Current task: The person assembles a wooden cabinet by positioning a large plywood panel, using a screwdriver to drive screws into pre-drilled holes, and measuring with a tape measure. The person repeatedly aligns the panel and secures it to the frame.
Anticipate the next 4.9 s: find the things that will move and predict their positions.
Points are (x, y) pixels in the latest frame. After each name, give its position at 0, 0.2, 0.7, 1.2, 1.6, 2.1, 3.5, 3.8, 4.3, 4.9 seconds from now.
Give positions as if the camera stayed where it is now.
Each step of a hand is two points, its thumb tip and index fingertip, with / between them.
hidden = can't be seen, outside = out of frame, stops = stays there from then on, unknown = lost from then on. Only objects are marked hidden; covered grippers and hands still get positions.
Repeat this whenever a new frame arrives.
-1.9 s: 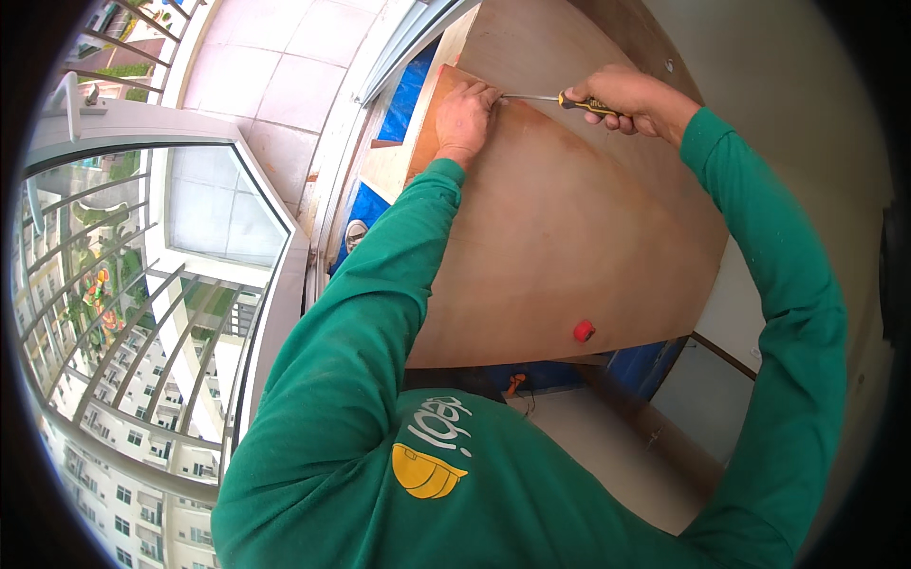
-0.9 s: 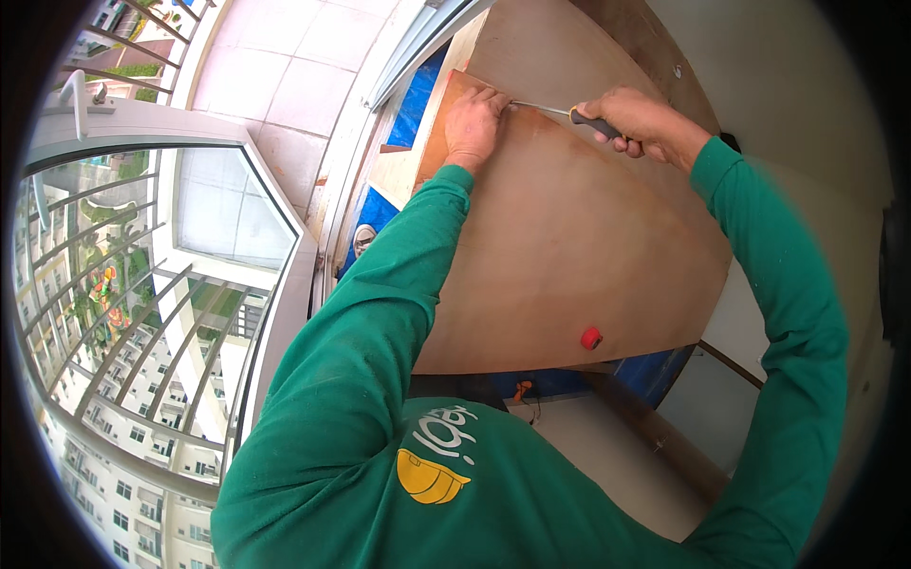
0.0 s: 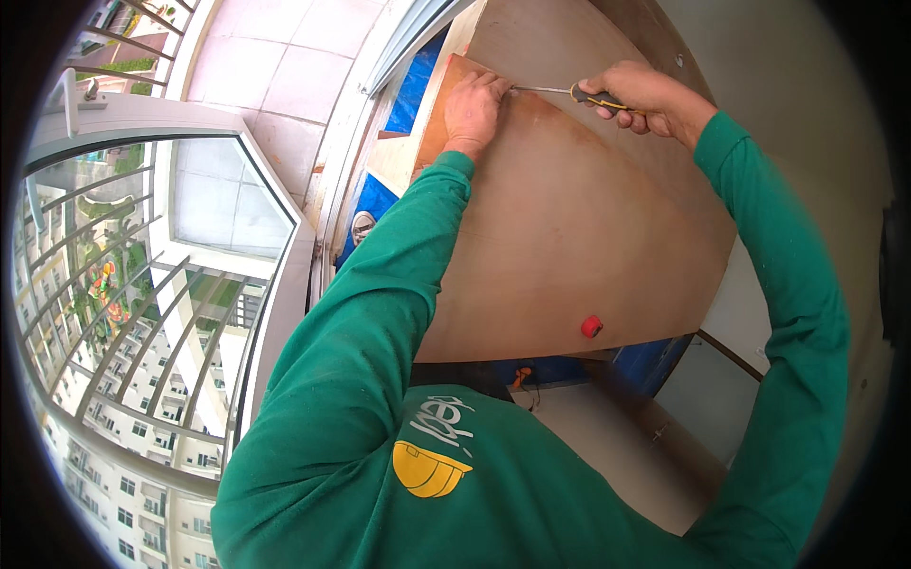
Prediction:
left hand: (501, 92)/(505, 82) (504, 93)/(509, 84) (508, 90)/(507, 82) (506, 92)/(506, 84) (507, 92)/(504, 85) (506, 92)/(503, 86) (505, 92)/(505, 86) (507, 91)/(506, 83) (476, 98)/(453, 62) (474, 92)/(451, 86)
right hand: (581, 100)/(592, 104) (589, 113)/(589, 100) (593, 101)/(594, 90) (593, 95)/(594, 84) (592, 110)/(594, 92) (585, 100)/(595, 96) (588, 110)/(595, 114) (587, 98)/(593, 88) (592, 99)/(587, 83) (592, 99)/(597, 81)

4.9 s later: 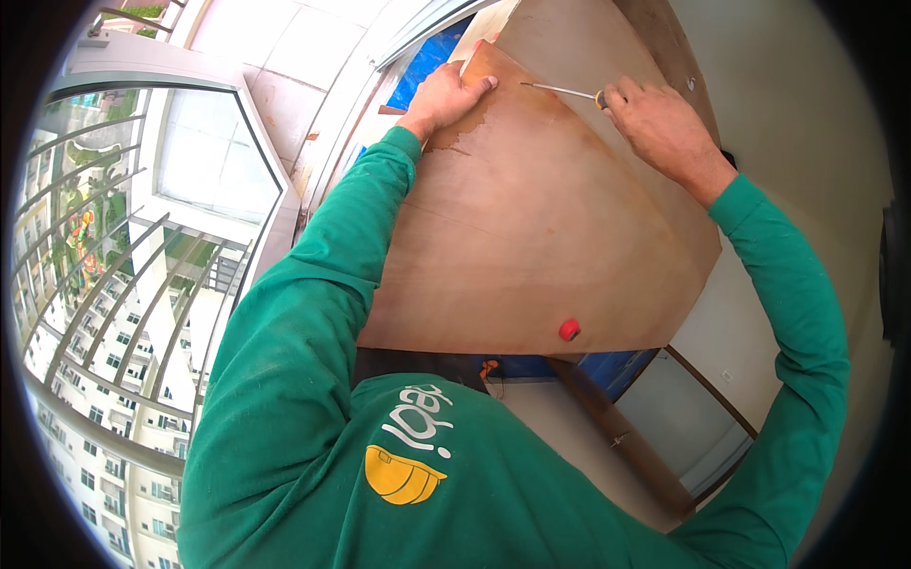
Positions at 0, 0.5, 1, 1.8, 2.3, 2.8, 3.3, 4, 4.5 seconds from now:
right hand: (616, 112)/(624, 95) (618, 111)/(627, 101) (615, 117)/(623, 104) (621, 83)/(625, 99) (621, 97)/(627, 107) (618, 104)/(621, 104) (618, 107)/(625, 105) (618, 96)/(627, 110) (615, 101)/(618, 116)

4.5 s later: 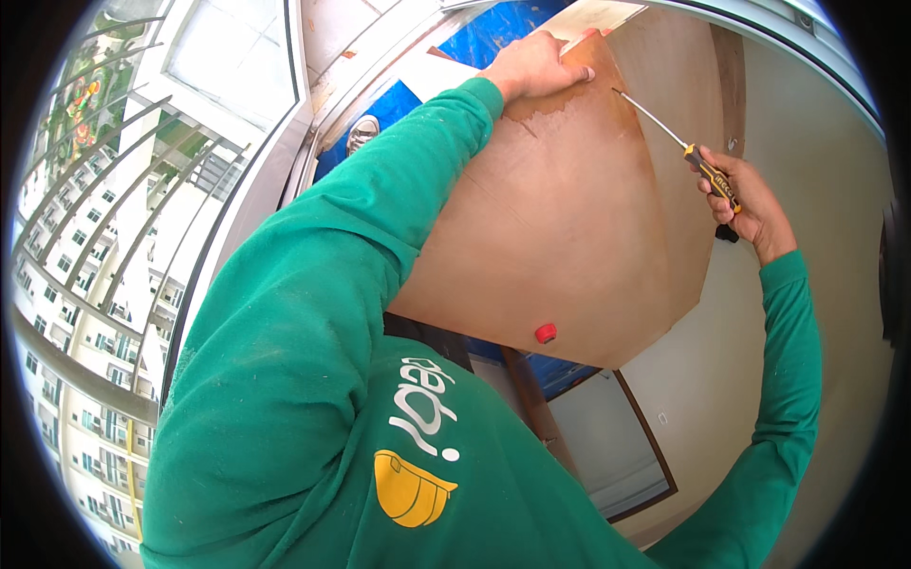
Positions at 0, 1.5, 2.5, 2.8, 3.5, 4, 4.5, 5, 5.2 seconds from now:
yellow and black screwdriver: (693, 155) (690, 151) (692, 141) (690, 157) (682, 153) (688, 147) (683, 151) (684, 154) (682, 141)
right hand: (698, 150)/(692, 164) (695, 161)/(699, 170) (697, 161)/(705, 148) (700, 144)/(690, 163) (681, 167)/(692, 164) (697, 152)/(697, 157) (692, 150)/(692, 162) (689, 149)/(683, 168) (683, 148)/(697, 146)

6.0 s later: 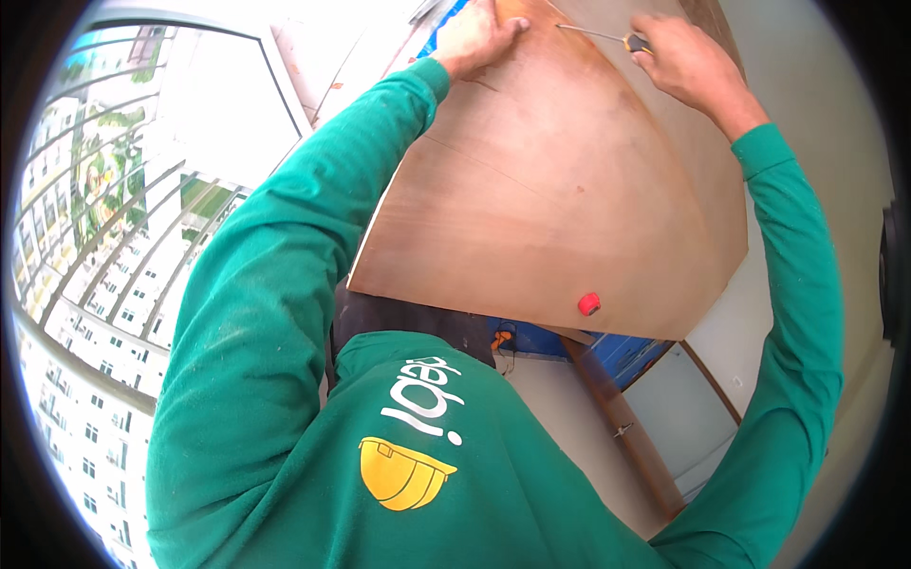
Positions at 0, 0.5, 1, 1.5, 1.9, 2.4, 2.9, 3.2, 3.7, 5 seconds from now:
yellow and black screwdriver: (632, 43) (670, 74) (634, 200) (527, 328) (463, 431) (439, 403) (456, 375) (446, 343) (431, 280) (542, 378)
long plywood strip: hidden hidden hidden (561, 382) (561, 382) (561, 382) (561, 382) (561, 382) (499, 326) (582, 441)
left hand: (526, 19)/outside (520, 16)/outside (521, 89)/(521, 47) (532, 204)/(540, 161) (530, 194)/(538, 147) (531, 244)/(553, 223) (571, 238)/(582, 203) (577, 231)/(599, 207) (574, 208)/(615, 189) (552, 454)/(513, 412)
right hand: (632, 42)/(653, 37) (650, 47)/(646, 66) (628, 194)/(614, 209) (521, 341)/(516, 335) (470, 421)/(458, 420) (439, 399)/(436, 399) (462, 367)/(456, 368) (454, 330)/(448, 336) (453, 268)/(443, 277) (568, 380)/(557, 369)

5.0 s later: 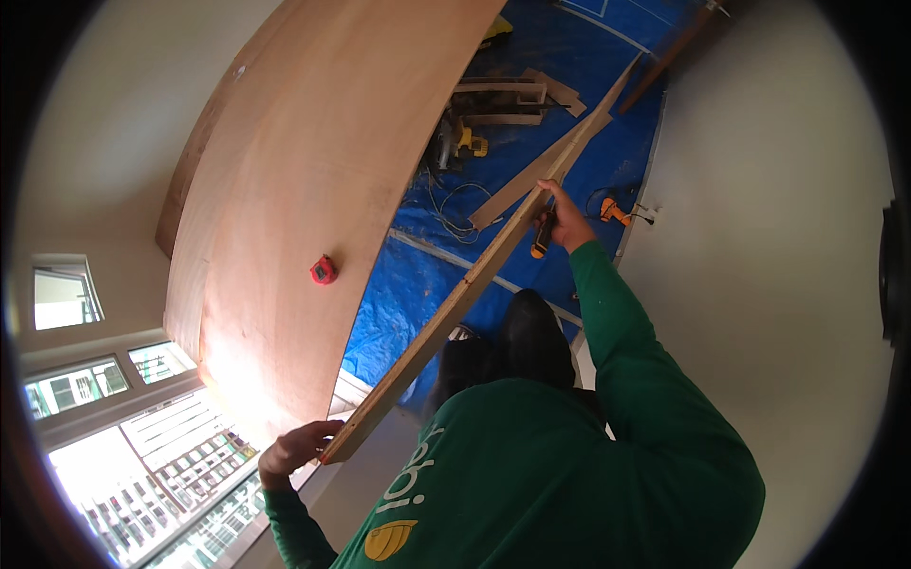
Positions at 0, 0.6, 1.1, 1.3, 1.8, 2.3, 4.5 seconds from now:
yellow and black screwdriver: (545, 228) (561, 180) (544, 163) (535, 161) (421, 121) (345, 113) (522, 211)
long plywood strip: (510, 238) (534, 119) (517, 118) (494, 117) (365, 124) (272, 185) (274, 197)
left hand: (291, 441)/(345, 421) (257, 374)/(273, 384) (245, 381)/(261, 383) (259, 408)/(261, 402) (300, 457)/(273, 444) (262, 483)/(262, 450) (279, 301)/(243, 300)
right hand: (543, 178)/(541, 193) (554, 138)/(555, 152) (529, 132)/(531, 142) (512, 132)/(517, 141) (391, 126)/(405, 138) (327, 129)/(351, 135) (505, 218)/(507, 218)

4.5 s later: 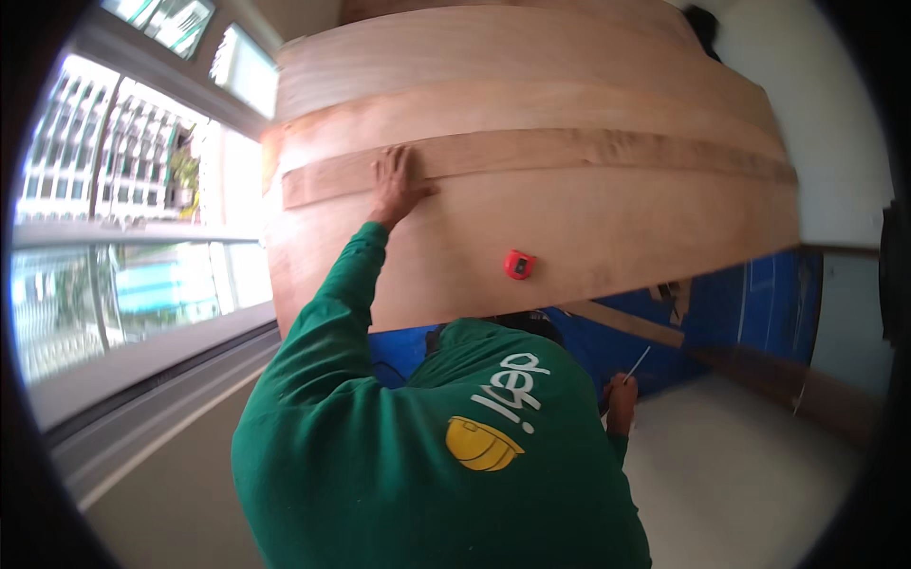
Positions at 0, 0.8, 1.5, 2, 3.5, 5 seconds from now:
yellow and black screwdriver: (626, 378) (626, 336) (602, 339) hidden (737, 372) (799, 273)
red tape measure: (520, 265) (520, 265) (520, 265) (520, 265) (703, 319) (784, 277)
long plywood strip: (548, 148) (500, 149) (522, 147) (607, 106) stops
left hand: (426, 191)/(401, 146) (385, 197)/(381, 145) (375, 195)/(372, 142) (510, 284)/(522, 247) (701, 296)/(695, 303) (777, 264)/(773, 269)
right hand: (615, 369)/(615, 368) (616, 338)/(614, 342) (598, 329)/(596, 333) (549, 431)/(547, 431) (737, 376)/(735, 368) (800, 277)/(797, 274)

